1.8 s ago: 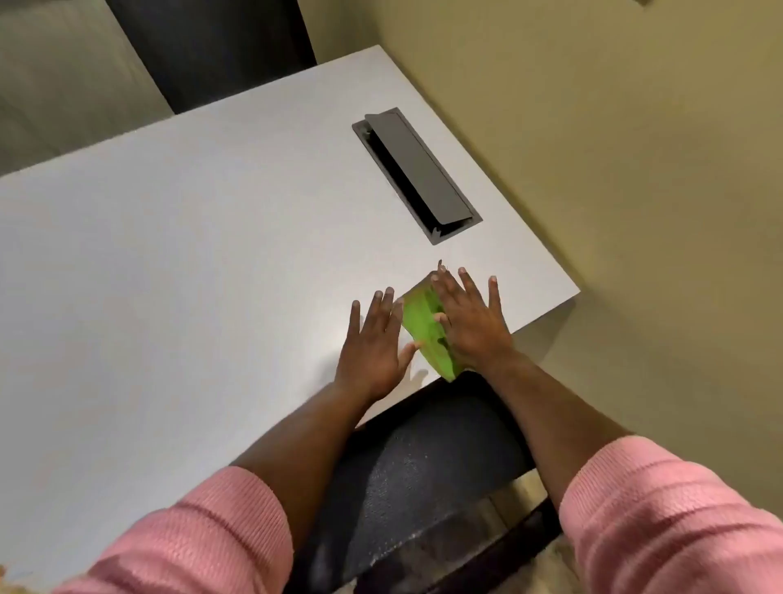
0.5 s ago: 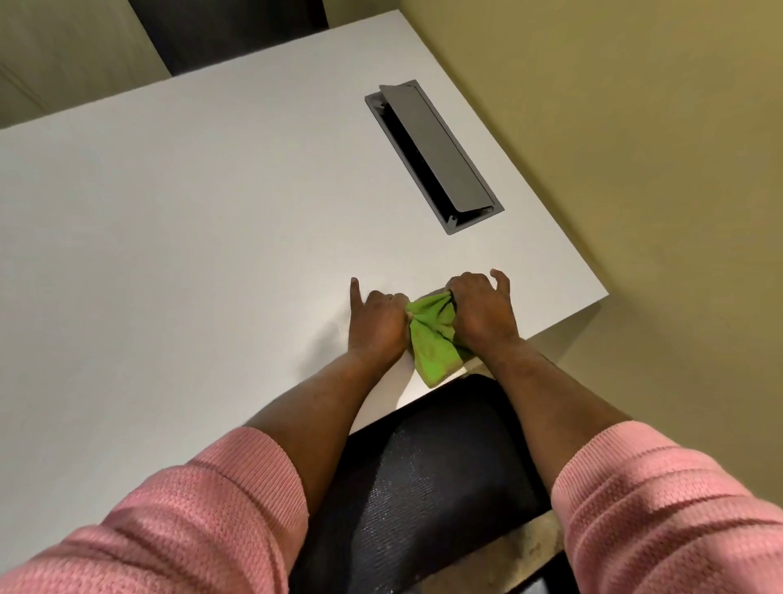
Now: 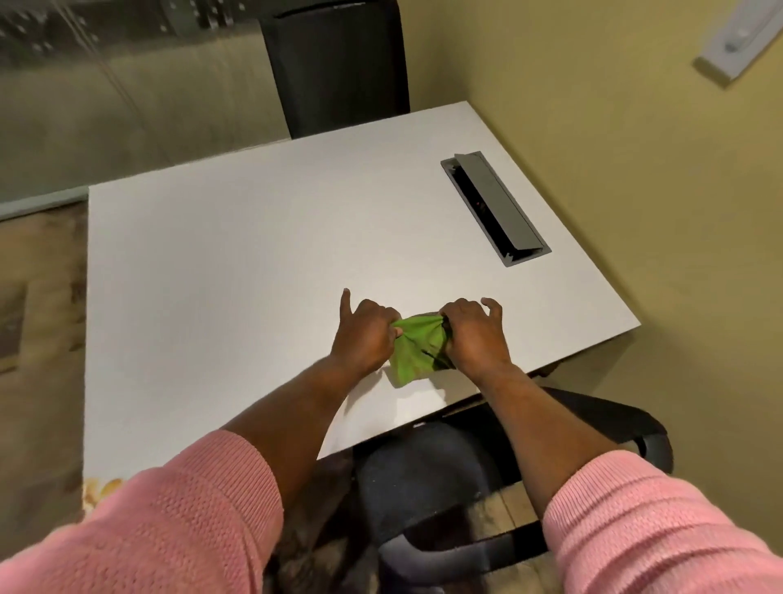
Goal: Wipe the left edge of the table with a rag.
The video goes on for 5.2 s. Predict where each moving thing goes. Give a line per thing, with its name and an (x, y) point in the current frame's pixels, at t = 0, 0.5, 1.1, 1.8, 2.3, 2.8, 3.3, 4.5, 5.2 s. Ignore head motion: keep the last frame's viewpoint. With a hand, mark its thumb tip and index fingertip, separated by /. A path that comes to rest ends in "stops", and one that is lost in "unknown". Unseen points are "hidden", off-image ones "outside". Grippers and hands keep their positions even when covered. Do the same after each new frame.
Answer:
green and grey rag: (420, 347) (241, 419) (123, 510) (165, 473) (178, 467) (164, 467) (155, 481) (137, 489) (117, 497)
left hand: (396, 324)/(397, 329) (213, 398)/(218, 396) (107, 482)/(116, 473) (186, 474)/(154, 448) (204, 466)/(173, 444) (184, 464)/(157, 440) (173, 477)/(150, 453) (156, 488)/(133, 462) (133, 491)/(107, 472)
right hand: (455, 336)/(445, 323) (288, 418)/(275, 389) (147, 501)/(164, 468) (206, 423)/(197, 398) (211, 418)/(202, 390) (201, 424)/(204, 390) (197, 425)/(203, 390) (177, 449)/(174, 415) (178, 449)/(172, 416)

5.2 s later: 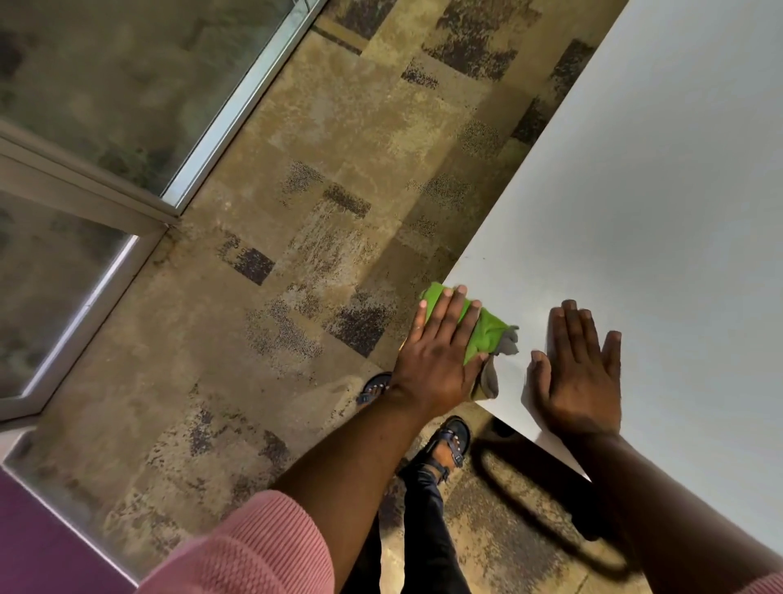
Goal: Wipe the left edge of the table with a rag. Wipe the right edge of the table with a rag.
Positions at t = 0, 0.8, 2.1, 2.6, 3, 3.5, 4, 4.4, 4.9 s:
green and grey rag: (466, 336) (455, 348) (476, 261) (493, 243) (460, 277) (464, 272) (492, 301) (520, 254) (492, 321)
left hand: (480, 346)/(470, 298) (471, 355)/(440, 314) (475, 273)/(442, 251) (505, 254)/(462, 233) (465, 289)/(439, 276) (476, 274)/(448, 259) (510, 322)/(505, 279) (534, 281)/(537, 237) (488, 367)/(522, 330)
right hand: (544, 352)/(564, 308) (532, 341)/(554, 302) (530, 343)/(551, 302) (527, 343)/(549, 303) (527, 345)/(549, 303) (527, 344)/(549, 301) (543, 343)/(560, 304) (545, 342)/(563, 305) (543, 369)/(583, 350)

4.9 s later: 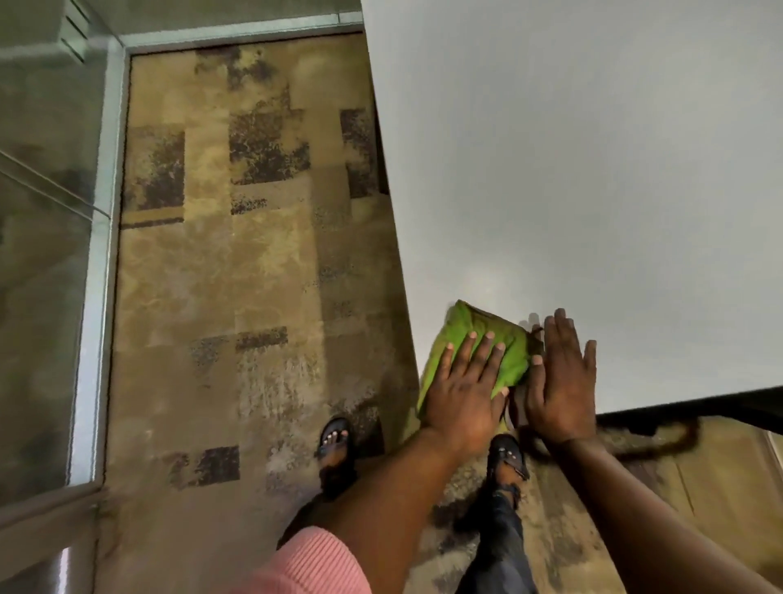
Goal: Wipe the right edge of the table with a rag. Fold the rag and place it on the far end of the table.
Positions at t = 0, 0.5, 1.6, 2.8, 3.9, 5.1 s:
green and grey rag: (473, 355) (487, 374) (536, 406) (460, 423) (524, 401) (571, 449)
left hand: (502, 392)/(499, 344) (454, 322)/(462, 284) (475, 311)/(482, 275) (474, 308)/(481, 272) (479, 313)/(482, 273) (553, 407)/(558, 381)
right hand: (539, 361)/(548, 324) (446, 369)/(481, 339) (498, 388)/(536, 373) (423, 407)/(469, 427) (501, 372)/(542, 367) (601, 479)/(640, 477)

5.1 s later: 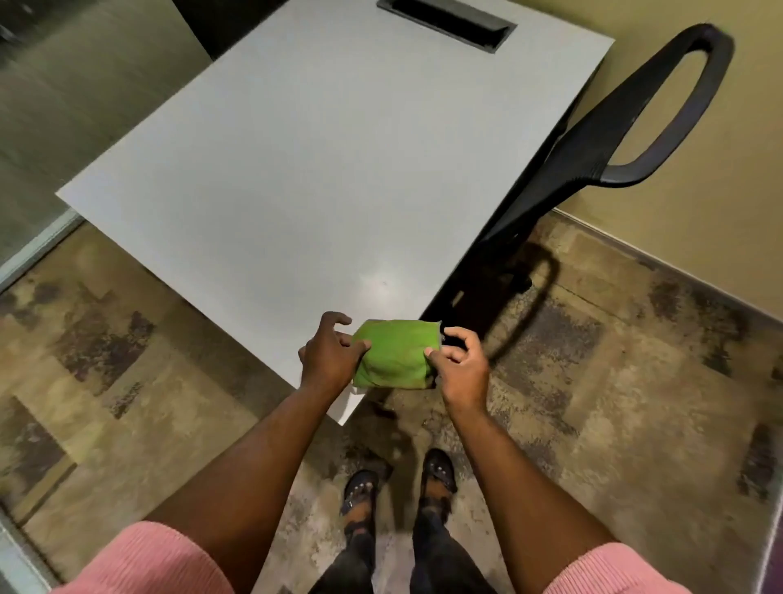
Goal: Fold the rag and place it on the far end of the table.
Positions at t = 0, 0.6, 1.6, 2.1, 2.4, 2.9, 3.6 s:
green and grey rag: (396, 354) (423, 276) (519, 39) (557, 10) (559, 38) (536, 86) (533, 94)
left hand: (367, 342)/(355, 326) (383, 281)/(382, 261) (480, 31)/outside outside (535, 19)/(534, 7) (521, 62)/(520, 59) (530, 95)/(518, 78)
right hand: (427, 354)/(441, 334) (464, 261)/(465, 243) (569, 26)/outside (603, 4)/outside (599, 38)/(604, 20) (572, 85)/(564, 84) (538, 98)/(546, 82)

